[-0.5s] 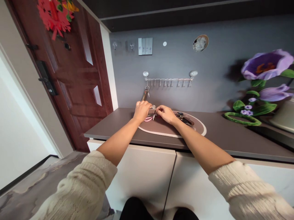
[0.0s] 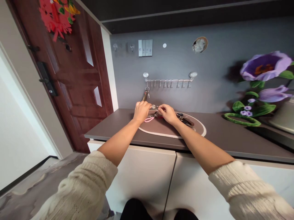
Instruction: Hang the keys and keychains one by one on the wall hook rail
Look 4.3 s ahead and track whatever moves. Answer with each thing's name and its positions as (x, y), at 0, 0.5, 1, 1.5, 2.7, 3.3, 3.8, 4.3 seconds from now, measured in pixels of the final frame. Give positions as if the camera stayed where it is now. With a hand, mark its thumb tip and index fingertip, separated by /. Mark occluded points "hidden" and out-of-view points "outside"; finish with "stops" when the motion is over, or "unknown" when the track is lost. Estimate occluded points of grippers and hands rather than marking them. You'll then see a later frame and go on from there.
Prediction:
small metal key ring with keys: (155, 110) (157, 109) (159, 107) (155, 96) (152, 93) stops
left hand: (152, 107)/(151, 108) (153, 110)/(153, 110) (152, 108)/(150, 111) (150, 108)/(150, 111) (149, 108)/(149, 111) (149, 108)/(149, 111) (153, 113)/(152, 114) (157, 119)/(154, 118)
right hand: (159, 109)/(158, 110) (161, 106)/(161, 107) (162, 103)/(161, 105) (158, 93)/(157, 95) (155, 88)/(153, 89) (157, 89)/(155, 90) (161, 102)/(159, 102) (160, 113)/(158, 112)

